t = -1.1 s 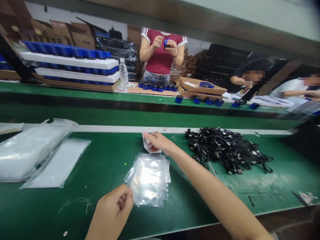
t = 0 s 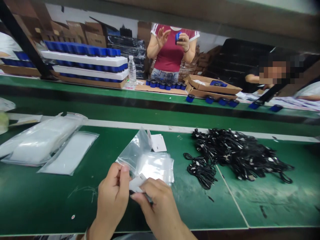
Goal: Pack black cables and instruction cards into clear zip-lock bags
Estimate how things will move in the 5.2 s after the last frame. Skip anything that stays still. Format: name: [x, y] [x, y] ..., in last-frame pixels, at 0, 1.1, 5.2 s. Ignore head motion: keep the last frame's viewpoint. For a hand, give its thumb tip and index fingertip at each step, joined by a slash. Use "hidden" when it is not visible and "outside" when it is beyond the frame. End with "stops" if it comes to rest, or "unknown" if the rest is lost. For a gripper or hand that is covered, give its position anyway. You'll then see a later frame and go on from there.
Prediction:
clear zip-lock bag: [134, 153] [143, 169] [167, 174]
white instruction card: [138, 184] [147, 189] [167, 172]
left hand: [125, 167]/[127, 177] [134, 174]/[134, 184] [171, 204]/[173, 204]
right hand: [136, 191]/[136, 199] [153, 196]/[147, 198] [172, 193]/[172, 199]

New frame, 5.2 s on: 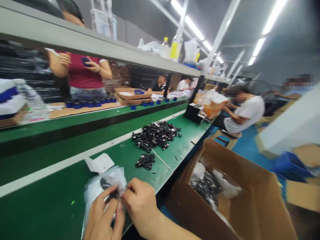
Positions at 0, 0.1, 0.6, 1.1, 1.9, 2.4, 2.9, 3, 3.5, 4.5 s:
clear zip-lock bag: [112, 185] [113, 182] [116, 201] outside [103, 204] [109, 202] [111, 201] [110, 201] [110, 203] [107, 206]
white instruction card: [111, 184] [112, 181] [110, 203] outside [101, 207] [109, 206] [110, 205] [110, 205] [110, 207] [108, 210]
coiled black cable: [110, 188] [111, 184] [110, 207] [99, 239] [102, 206] [113, 202] [114, 202] [113, 202] [112, 202] [109, 205]
left hand: [120, 204]/[124, 202] [122, 199]/[126, 198] [119, 204]/[105, 189] [96, 237]/[89, 235] [114, 201]/[112, 197] [106, 195]/[105, 193] [101, 194]/[103, 200] [105, 194]/[108, 198] [103, 192]/[105, 197] [102, 197]/[107, 208]
right hand: [120, 196]/[123, 200] [125, 187]/[127, 190] [123, 196]/[129, 194] [124, 224]/[124, 221] [113, 189]/[114, 186] [118, 182]/[120, 189] [118, 182]/[121, 189] [118, 183]/[120, 190] [114, 192]/[116, 194] [113, 191]/[114, 201]

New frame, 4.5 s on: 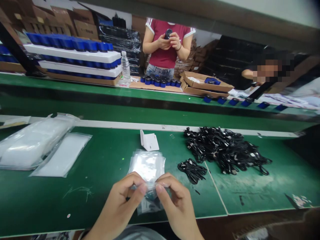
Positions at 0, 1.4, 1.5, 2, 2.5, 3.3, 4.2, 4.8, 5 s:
clear zip-lock bag: hidden [141, 178] [141, 178] [144, 181] [144, 176] [139, 181] [141, 178] [143, 176] [136, 173]
left hand: [148, 183]/[148, 195] outside [71, 224]/[76, 222] [139, 181]/[134, 180] [131, 169]/[135, 167] [129, 175]/[127, 167] [140, 184]/[137, 195] [142, 184]/[134, 199] [143, 184]/[139, 198]
right hand: [158, 185]/[157, 196] [139, 197]/[139, 182] [142, 194]/[141, 183] [152, 188]/[153, 173] [154, 178]/[150, 184] [144, 178]/[148, 182] [146, 190]/[142, 193] [148, 189]/[145, 191] [146, 191]/[139, 183]

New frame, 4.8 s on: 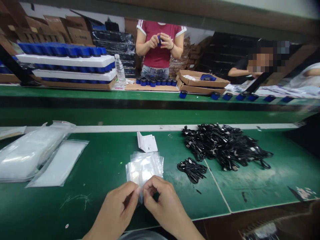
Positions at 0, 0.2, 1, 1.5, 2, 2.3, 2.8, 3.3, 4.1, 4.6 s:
clear zip-lock bag: [141, 180] [133, 178] [128, 180] [124, 173] [117, 160] [111, 160] [113, 162] [126, 168] [135, 182] [131, 179]
white instruction card: [149, 143] [149, 143] [147, 144] [147, 143] [126, 189] [121, 201] [128, 185] [137, 186] [133, 180] [129, 178]
left hand: [139, 188]/[133, 205] [141, 188]/[138, 203] [132, 187]/[124, 203] [122, 173]/[124, 185] [110, 165]/[114, 176] [106, 164]/[108, 178] [109, 165]/[112, 173] [125, 178]/[127, 187] [146, 194]/[145, 199] [145, 186]/[143, 194]
right hand: [146, 193]/[142, 196] [144, 195]/[137, 187] [138, 137]/[141, 137] [148, 141]/[148, 148] [132, 190]/[127, 199] [127, 201]/[130, 183] [127, 192]/[126, 196] [141, 190]/[135, 195] [149, 187]/[144, 180] [198, 163]/[194, 157]

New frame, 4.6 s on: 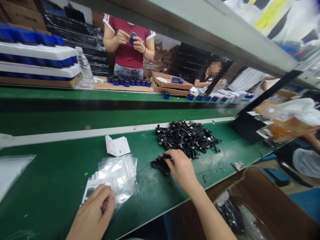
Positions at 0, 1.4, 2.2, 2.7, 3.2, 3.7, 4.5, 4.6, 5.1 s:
clear zip-lock bag: [97, 191] [97, 183] [103, 180] [106, 178] [98, 182] [97, 181] [100, 188] [102, 187] [108, 191]
white instruction card: [95, 191] [94, 180] [100, 176] [102, 175] [95, 180] [94, 179] [95, 186] [97, 185] [104, 189]
coiled black cable: [166, 159] [106, 191] [103, 179] [102, 178] [99, 181] [94, 183] [98, 186] [99, 187] [102, 191]
left hand: [114, 195]/[112, 204] [104, 198]/[107, 198] [108, 195]/[106, 187] [105, 196]/[107, 198] [103, 201]/[107, 206] [104, 200]/[108, 202] [106, 210]/[106, 211] [94, 205]/[82, 195] [93, 191]/[103, 189]
right hand: [168, 158]/[165, 154] [117, 202]/[103, 195] [118, 183]/[112, 187] [111, 194]/[119, 170] [108, 191]/[108, 198] [120, 193]/[114, 186] [118, 192]/[118, 197] [119, 192]/[118, 197] [129, 189]/[125, 193]

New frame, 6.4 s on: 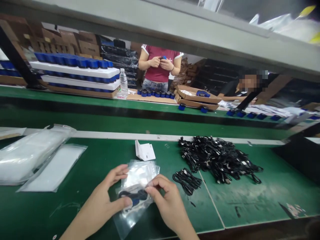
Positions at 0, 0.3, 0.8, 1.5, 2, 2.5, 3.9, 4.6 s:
clear zip-lock bag: [136, 195] [136, 199] [136, 202] [141, 198] [143, 205] [143, 200] [144, 210] [139, 207]
white instruction card: [133, 198] [135, 203] [135, 205] [141, 201] [143, 210] [143, 203] [143, 221] [139, 213]
coiled black cable: [134, 195] [137, 199] [136, 201] [143, 197] [143, 205] [144, 201] [144, 218] [140, 210]
left hand: [132, 195]/[131, 174] [142, 190]/[145, 188] [140, 183]/[142, 183] [137, 184]/[143, 187] [136, 186]/[141, 193] [134, 185]/[135, 193] [141, 194]/[142, 201] [142, 193]/[144, 200]
right hand: [147, 188]/[146, 194] [144, 192]/[145, 187] [144, 189]/[142, 190] [154, 182]/[150, 186] [150, 188]/[148, 199] [156, 188]/[155, 197] [144, 200]/[146, 207] [148, 193]/[146, 203]

